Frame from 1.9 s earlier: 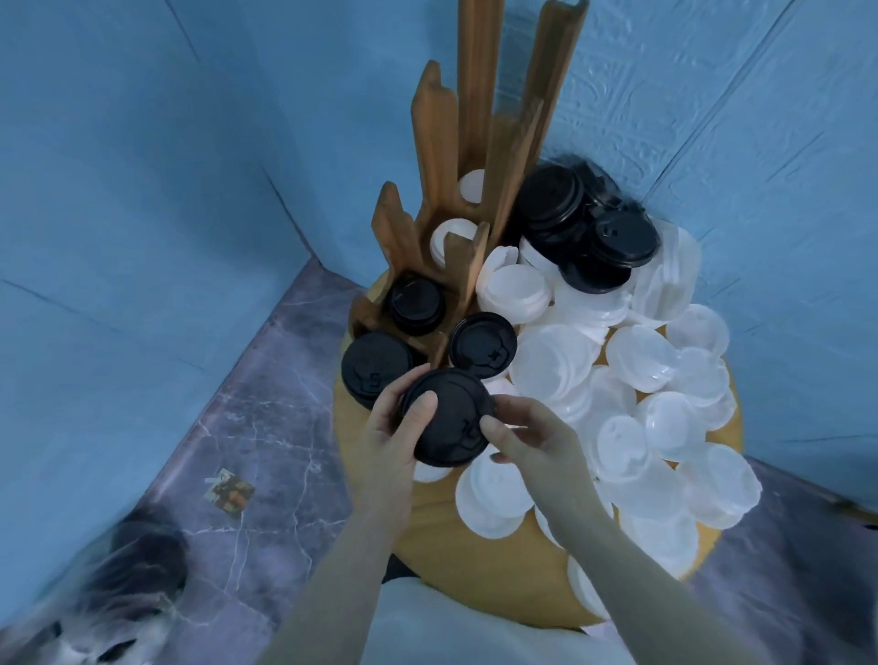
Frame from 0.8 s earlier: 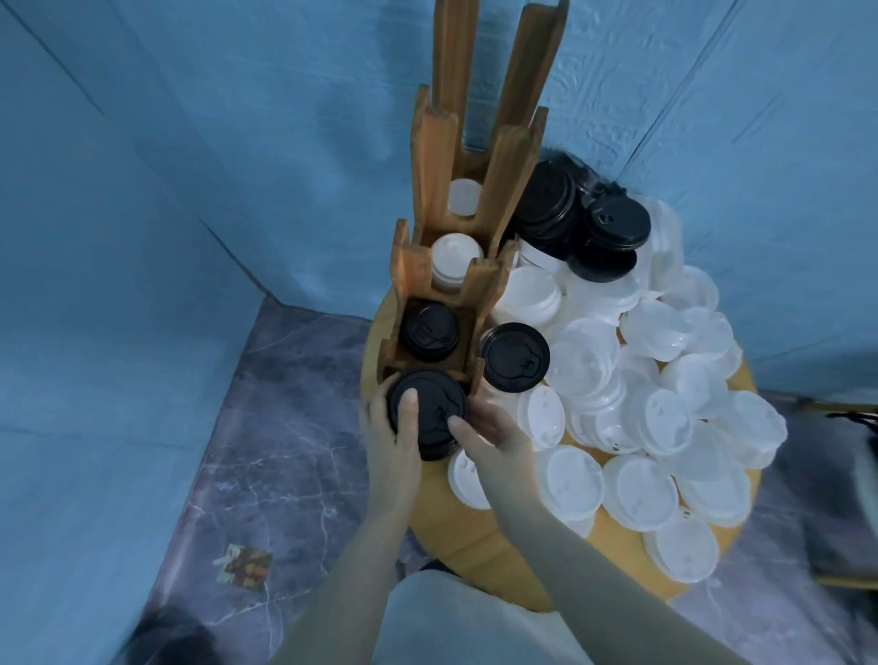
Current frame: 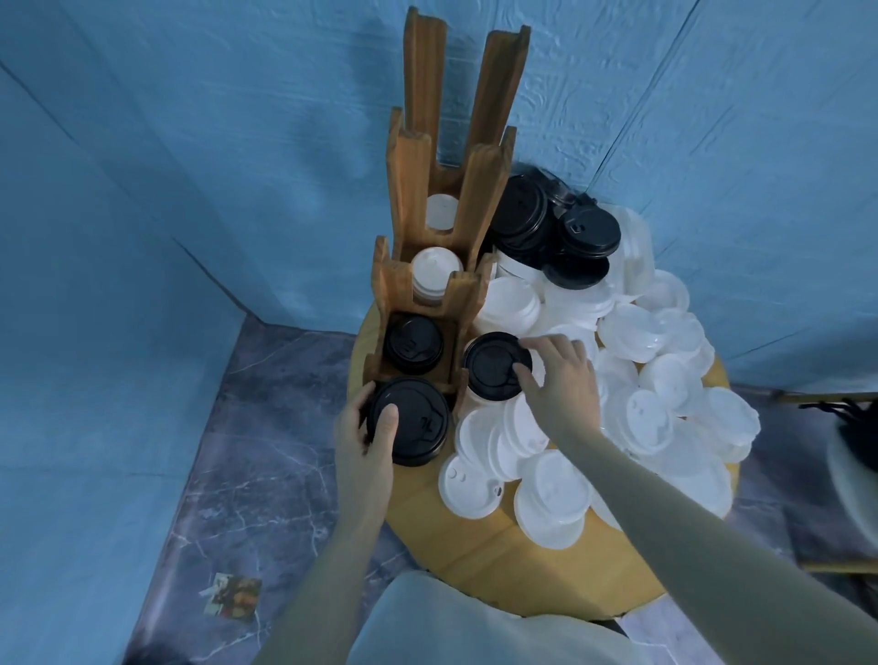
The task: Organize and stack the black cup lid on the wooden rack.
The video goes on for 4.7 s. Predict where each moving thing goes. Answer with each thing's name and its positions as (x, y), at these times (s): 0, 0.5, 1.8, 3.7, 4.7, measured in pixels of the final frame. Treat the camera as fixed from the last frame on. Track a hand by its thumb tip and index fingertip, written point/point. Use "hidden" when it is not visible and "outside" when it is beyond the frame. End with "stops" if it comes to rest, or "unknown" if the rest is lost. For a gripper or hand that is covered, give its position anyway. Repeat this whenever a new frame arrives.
gathered stack of black cup lids: (497, 366) (498, 366) (562, 319) (534, 308) (569, 309)
black cup lid: (576, 270) (576, 270) (576, 270) (576, 270) (565, 307)
left hand: (392, 403)/(375, 380) (394, 395)/(372, 380) (573, 305)/(541, 284) (544, 294)/(514, 273) (573, 297)/(541, 275)
right hand: (522, 363)/(524, 343) (535, 346)/(525, 326) (581, 245)/(605, 199) (576, 296)/(561, 243) (602, 275)/(603, 280)

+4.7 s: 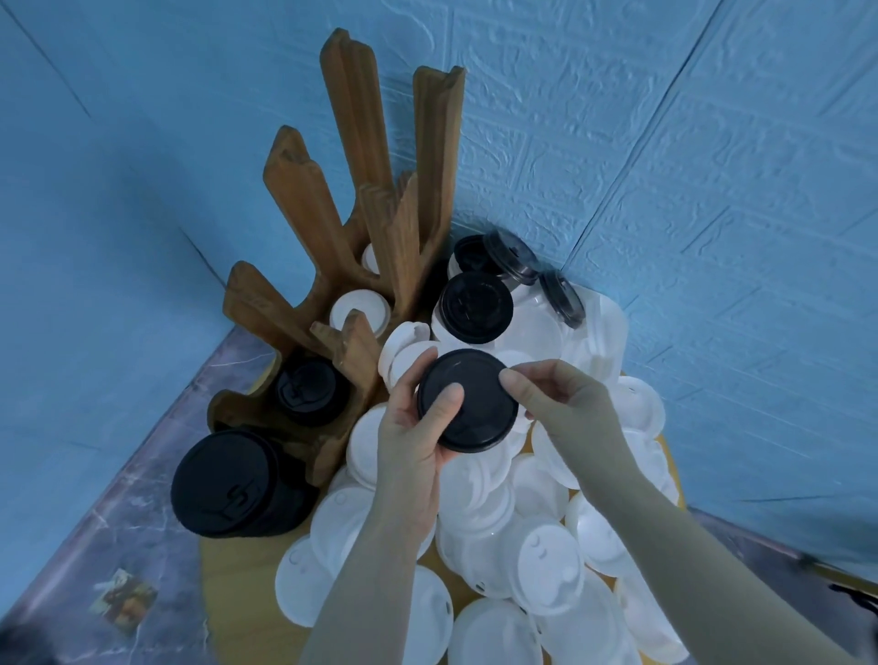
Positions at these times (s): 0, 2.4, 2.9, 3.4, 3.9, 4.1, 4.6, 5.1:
gathered stack of black cup lids: (466, 400) (450, 395) (424, 386) (433, 379) (452, 376) (452, 371) (449, 358) (440, 356)
black cup lid: (476, 306) (476, 306) (462, 299) (457, 292) (444, 348) (444, 347) hidden hidden
left hand: (457, 388)/(441, 350) (442, 378)/(432, 344) (414, 374)/(406, 345) (413, 361)/(411, 335) (425, 356)/(425, 333) (435, 361)/(427, 324) (456, 357)/(429, 317) (430, 344)/(417, 315)
right hand: (506, 371)/(509, 376) (452, 385)/(460, 311) (502, 296)/(500, 283) (494, 314)/(497, 292) (468, 390)/(467, 342) (467, 381)/(472, 323) (491, 261)/(510, 234) (510, 276)/(522, 264)

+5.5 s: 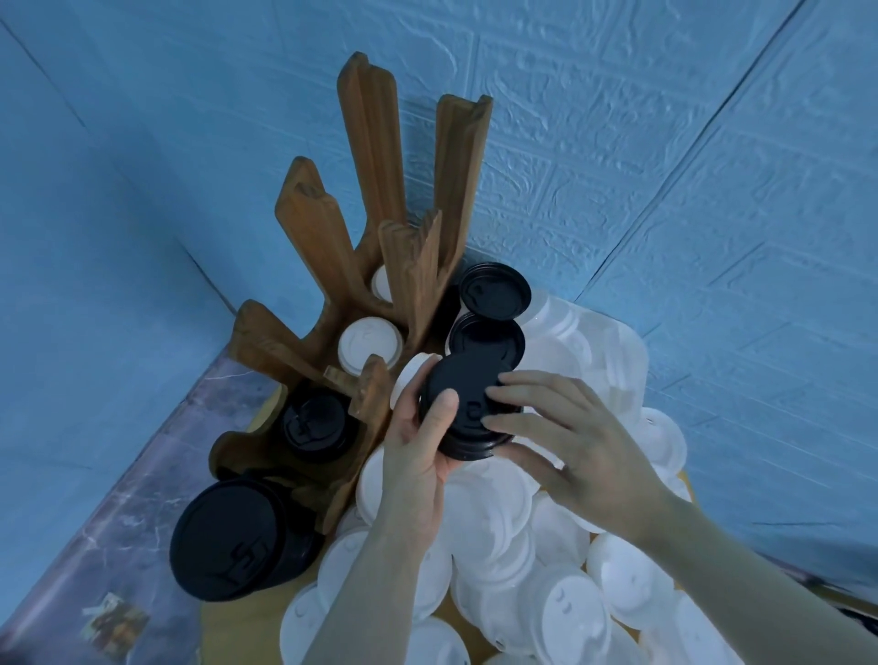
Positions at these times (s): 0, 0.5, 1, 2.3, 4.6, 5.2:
gathered stack of black cup lids: (468, 407) (452, 410) (448, 409) (448, 453) hidden (208, 539)
left hand: (456, 386)/(444, 361) (448, 412)/(435, 365) (438, 407)/(423, 363) (442, 438)/(421, 405) unknown
right hand: (496, 433)/(487, 410) (481, 399)/(478, 357) (507, 318)/(510, 313) (502, 370)/(498, 358) unknown

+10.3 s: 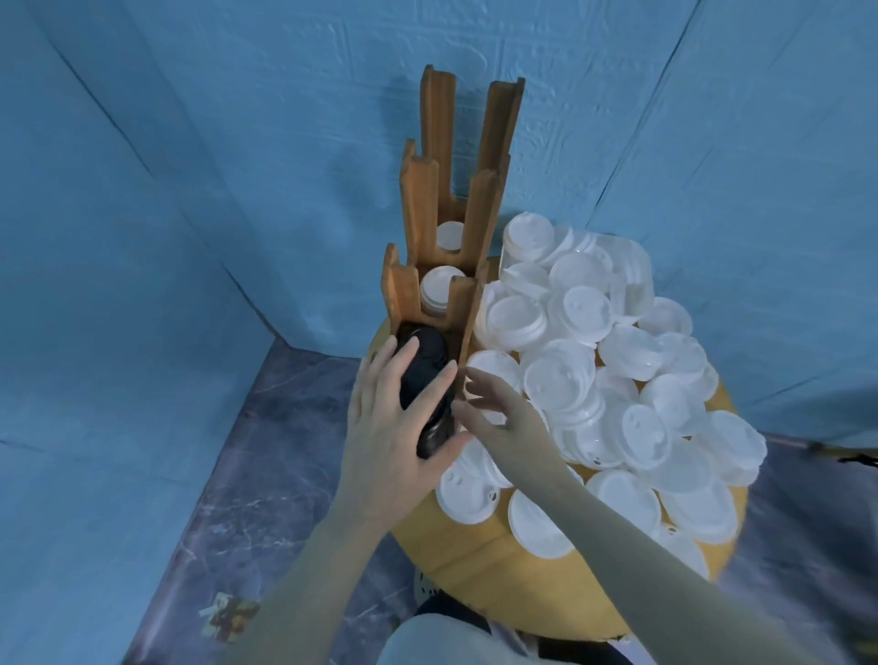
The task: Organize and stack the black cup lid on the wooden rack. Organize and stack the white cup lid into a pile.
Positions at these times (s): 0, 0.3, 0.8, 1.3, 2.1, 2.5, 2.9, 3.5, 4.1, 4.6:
stack of white cup lids: (549, 497) (549, 497) (549, 497) (549, 497) (564, 532) (586, 548) (614, 571) (629, 595) (597, 582) (587, 573)
white cup lid: (678, 554) (678, 554) (678, 554) (678, 554) (678, 554) (678, 554) (678, 554) (683, 561) (657, 562) (627, 578)
left hand: (466, 431)/(448, 369) (543, 457)/(541, 402) (579, 507)/(586, 458) (583, 539)/(602, 475) (589, 560)/(573, 527) (603, 600)/(579, 538) (619, 594)/(628, 559) (620, 600)/(645, 587) (595, 590)/(612, 559) (580, 560)/(609, 552)
right hand: (456, 399)/(461, 365) (576, 443)/(579, 411) (594, 558)/(598, 507) (575, 541)/(597, 500) (576, 564)/(581, 509) (581, 579)/(587, 577) (636, 595)/(633, 557) (661, 612)/(703, 543) (631, 592)/(675, 542) (609, 635)/(645, 578)

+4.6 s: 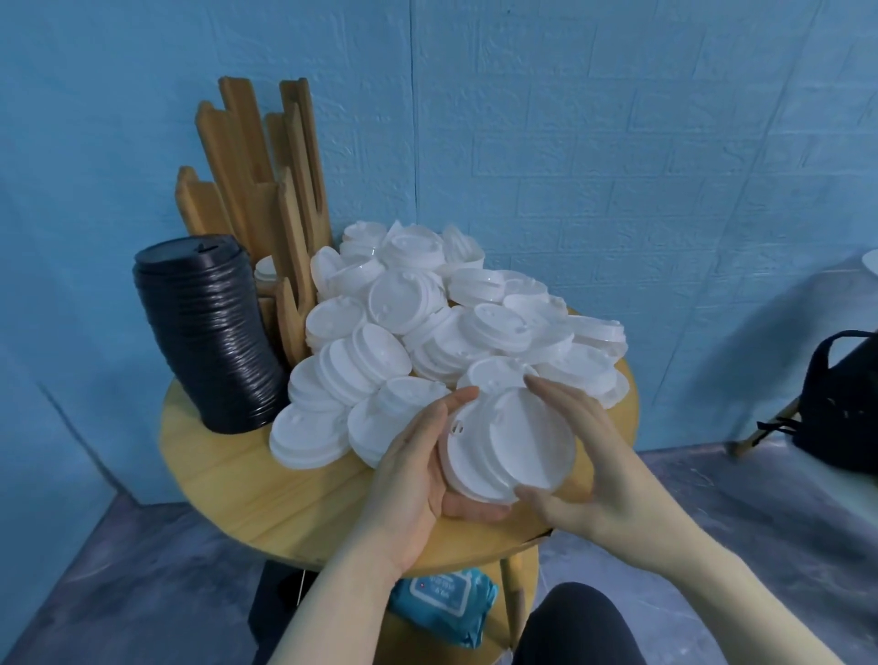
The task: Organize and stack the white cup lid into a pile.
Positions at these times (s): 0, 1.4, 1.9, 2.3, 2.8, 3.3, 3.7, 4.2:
stack of white cup lids: (480, 452) (484, 449) (476, 440) (451, 432) (461, 441) (455, 445) (473, 455) (456, 438)
white cup lid: (528, 440) (489, 445) hidden hidden hidden hidden hidden hidden
white cup lid: (497, 378) (497, 378) (497, 378) (503, 385) (535, 401) (491, 437) (480, 450) hidden
left hand: (448, 401)/(485, 392) (462, 418)/(475, 385) (463, 428)/(463, 387) (440, 424)/(434, 382) (441, 423)/(447, 383) (475, 445)/(455, 389) (474, 442)/(467, 394) (450, 434)/(446, 386)
right hand: (517, 489)/(522, 381) (458, 481)/(477, 389) (521, 417)/(529, 364) (485, 391)/(526, 349) (537, 436)/(553, 357) (465, 481)/(493, 377) (505, 495)/(454, 399) (517, 438)/(488, 400)

